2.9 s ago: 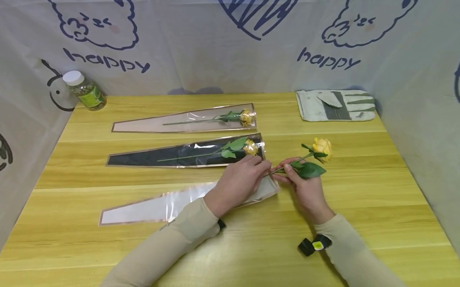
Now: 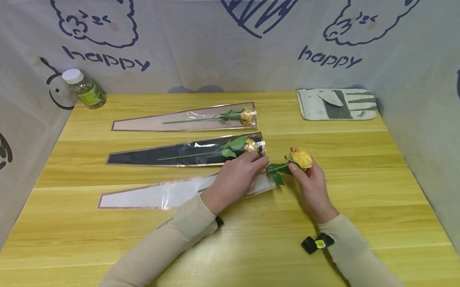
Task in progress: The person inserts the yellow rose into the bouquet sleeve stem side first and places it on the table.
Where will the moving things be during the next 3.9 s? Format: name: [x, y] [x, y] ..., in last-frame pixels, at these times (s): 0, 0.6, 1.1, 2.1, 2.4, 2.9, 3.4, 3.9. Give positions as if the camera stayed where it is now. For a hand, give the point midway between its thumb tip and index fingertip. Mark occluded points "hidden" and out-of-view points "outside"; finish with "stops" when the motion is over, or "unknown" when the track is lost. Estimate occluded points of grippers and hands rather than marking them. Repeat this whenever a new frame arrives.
yellow rose with green stem: [300, 159] [296, 158] [288, 164] [277, 170] [270, 176] [262, 183] [262, 189] [262, 187]
left hand: [264, 165] [262, 165] [262, 166] [264, 165] [263, 165] [263, 168] [265, 171] [265, 179]
right hand: [287, 155] [293, 155] [286, 162] [277, 169] [273, 172] [270, 176] [278, 169] [278, 167]

